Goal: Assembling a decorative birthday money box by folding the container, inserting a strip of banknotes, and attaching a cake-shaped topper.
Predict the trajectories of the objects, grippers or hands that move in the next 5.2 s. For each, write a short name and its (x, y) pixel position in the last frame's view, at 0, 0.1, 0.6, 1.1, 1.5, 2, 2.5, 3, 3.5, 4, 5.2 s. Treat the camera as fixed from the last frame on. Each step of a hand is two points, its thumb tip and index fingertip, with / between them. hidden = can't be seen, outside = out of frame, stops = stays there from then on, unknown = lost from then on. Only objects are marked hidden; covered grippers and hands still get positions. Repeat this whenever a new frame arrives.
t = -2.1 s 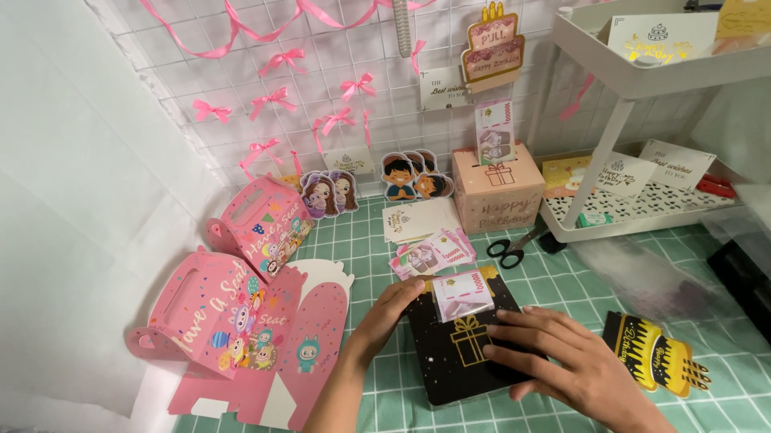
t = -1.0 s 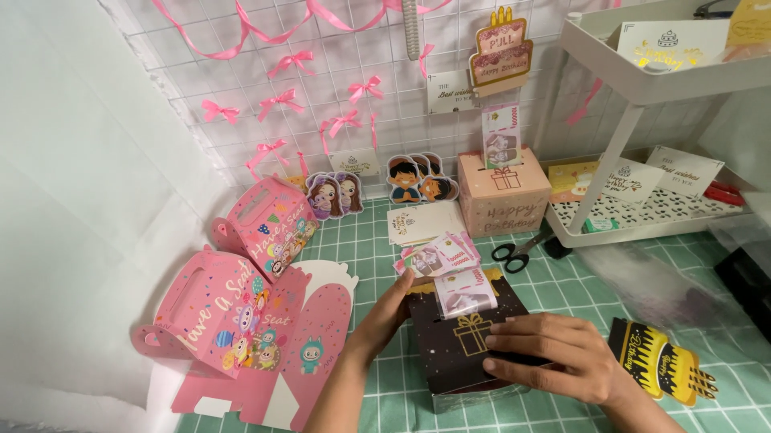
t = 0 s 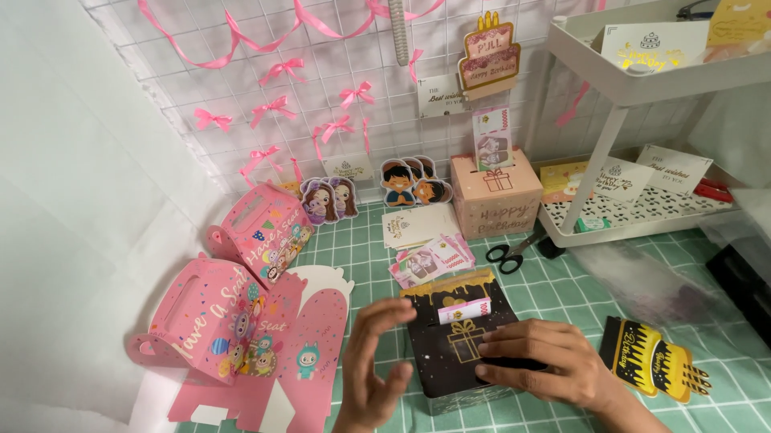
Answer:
left hand: (410, 368)/(414, 312) (443, 413)/(430, 346) (428, 377)/(451, 369) (434, 378)/(455, 376) (461, 382)/(458, 348) (456, 369)/(454, 347) (449, 359)/(453, 351) (452, 364)/(455, 352) (421, 368)/(442, 343) (418, 383)/(421, 371) (442, 397)/(427, 359)
right hand: (494, 376)/(479, 366) (491, 378)/(479, 366) (505, 375)/(484, 369) (502, 380)/(482, 370) (502, 380)/(480, 369) (497, 396)/(481, 356) (496, 362)/(486, 349) (500, 369)/(490, 344) (509, 373)/(493, 347) (514, 372)/(495, 350) (527, 358)/(517, 332)

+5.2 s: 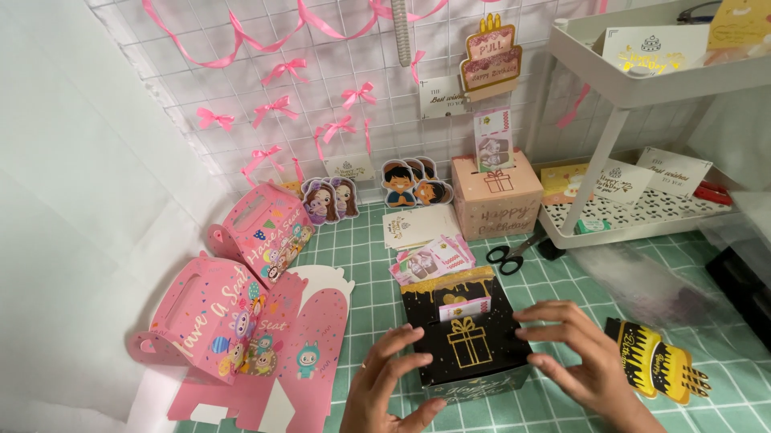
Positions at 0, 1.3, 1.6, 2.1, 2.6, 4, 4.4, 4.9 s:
strip of pink banknotes in clear sleeves: (465, 308) (451, 294) (463, 308) stops
black and yellow cake topper: (653, 362) (653, 362) (651, 358) (646, 355) (646, 363) (457, 105) (476, 113) (461, 110)
left hand: (443, 398)/(428, 360) (437, 301)/(414, 261) (441, 314)/(412, 267) (426, 310)/(405, 262) (434, 272)/(417, 204) (442, 163)/(445, 126) (456, 168)/(459, 147) (435, 160)/(433, 144)
right hand: (529, 360)/(518, 334) (609, 304)/(606, 274) (643, 371)/(661, 313) (631, 381)/(638, 314) (630, 388)/(633, 330) (493, 158)/(489, 102) (498, 153)/(491, 137) (496, 156)/(526, 102)

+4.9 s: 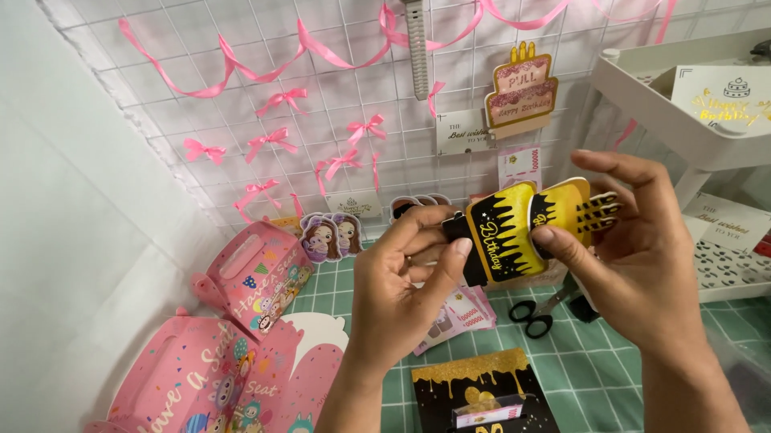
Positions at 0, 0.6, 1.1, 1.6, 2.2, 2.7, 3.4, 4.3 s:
black and yellow cake topper: (524, 231) (540, 242) (498, 223) (492, 231) (487, 240) (488, 241) (494, 242) (462, 255)
left hand: (464, 247)/(460, 219) (481, 277)/(485, 243) (461, 262)/(454, 212) (459, 253)/(468, 194) (419, 256)/(460, 187) (416, 269)/(477, 215) (465, 254)/(408, 185) (464, 273)/(421, 204)
right hand: (542, 236)/(584, 170) (566, 233)/(657, 173) (508, 269)/(564, 185) (501, 298)/(529, 196) (507, 316)/(519, 211) (543, 328)/(514, 229) (537, 310)/(530, 258) outside

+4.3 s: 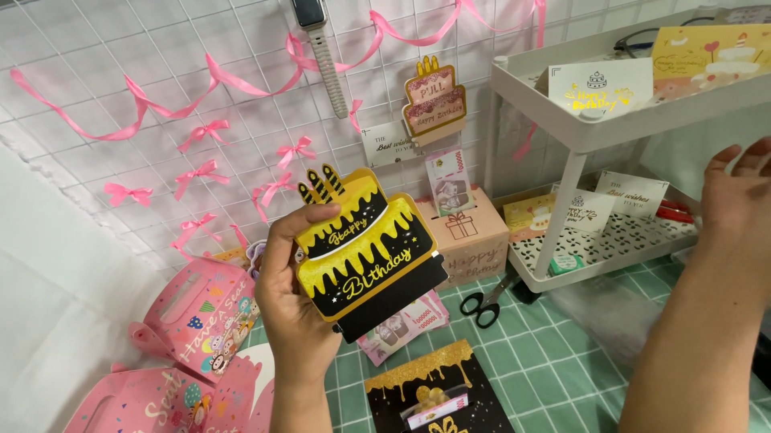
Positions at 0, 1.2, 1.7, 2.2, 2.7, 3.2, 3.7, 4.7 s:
strip of pink banknotes in clear sleeves: (436, 410) (436, 410) (436, 410) (424, 401) (411, 375) (401, 375) (405, 365) (405, 395)
black and yellow cake topper: (365, 255) (371, 254) (325, 243) (325, 235) (386, 266) (381, 264) (387, 256) (374, 294)
left hand: (376, 272)/(329, 214) (376, 265)/(335, 214) (330, 257)/(287, 203) (312, 242)/(310, 205) (391, 287)/(360, 211) (394, 286)/(349, 197) (384, 286)/(339, 194) (279, 265)/(279, 305)

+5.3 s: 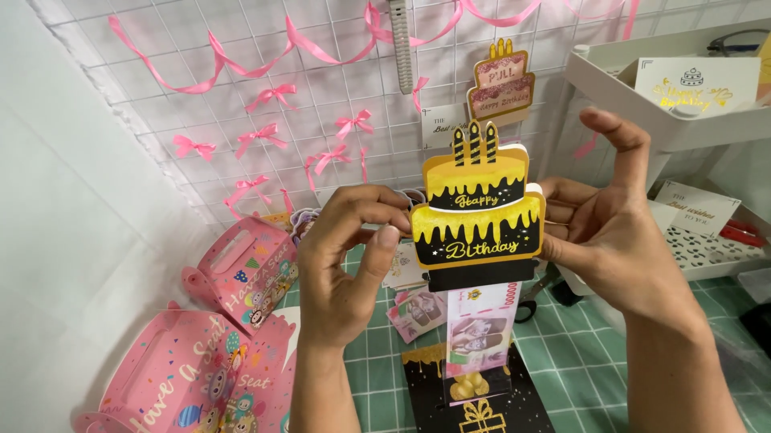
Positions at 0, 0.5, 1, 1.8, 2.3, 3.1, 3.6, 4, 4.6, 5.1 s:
strip of pink banknotes in clear sleeves: (479, 330) (474, 330) (470, 345) (471, 365) (476, 333) (461, 315) (471, 317) (468, 315) (472, 321) (470, 323)
black and yellow cake topper: (477, 218) (497, 199) (453, 252) (512, 250) (466, 212) (465, 195) (466, 190) (465, 192) stops
left hand: (388, 229)/(407, 233) (438, 271)/(430, 181) (466, 295)/(426, 167) (475, 305)/(508, 235) (454, 257)/(442, 181) (443, 242)/(400, 149) (445, 249)/(398, 147) (439, 243)/(401, 151) (442, 250)/(403, 152) (446, 251)/(404, 158)
right hand: (527, 237)/(578, 126) (501, 254)/(557, 141) (506, 250)/(551, 144) (549, 170)/(690, 108) (509, 262)/(575, 150) (500, 236)/(576, 148) (507, 229)/(592, 147) (507, 234)/(591, 147) (511, 241)/(601, 150) (509, 244)/(596, 151)

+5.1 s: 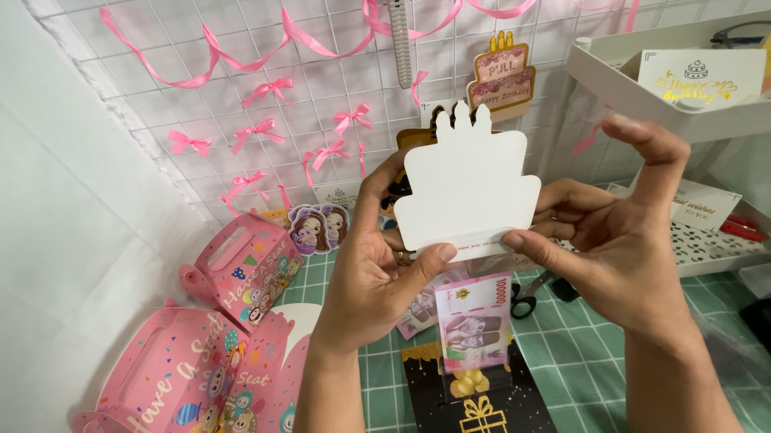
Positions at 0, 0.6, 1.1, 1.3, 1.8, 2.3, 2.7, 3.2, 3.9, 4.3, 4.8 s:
strip of pink banknotes in clear sleeves: (473, 324) (473, 329) (474, 331) (475, 330) (475, 332) (479, 330) (484, 332) (486, 340) (483, 343) (469, 356) (466, 375)
black and yellow cake topper: (466, 194) (474, 194) (478, 197) (477, 196) (475, 195) (483, 195) (486, 199) (501, 207) (500, 213) (510, 232) (553, 285)
left hand: (448, 248)/(405, 153) (459, 246)/(422, 150) (463, 250)/(428, 153) (462, 249)/(429, 154) (461, 250)/(427, 155) (466, 253)/(432, 158) (467, 256)/(423, 152) (479, 263)/(442, 158) (474, 269)/(446, 159) (479, 281)/(476, 182) (468, 288)/(482, 216)
right hand: (512, 242)/(604, 146) (539, 228)/(507, 236) (532, 226)/(502, 229) (527, 227)/(501, 230) (487, 242)/(502, 228) (486, 239)/(508, 227) (500, 261)/(599, 179) (526, 238)/(644, 154) (618, 179)/(578, 146) (645, 181)/(525, 168) (735, 273)/(648, 143)

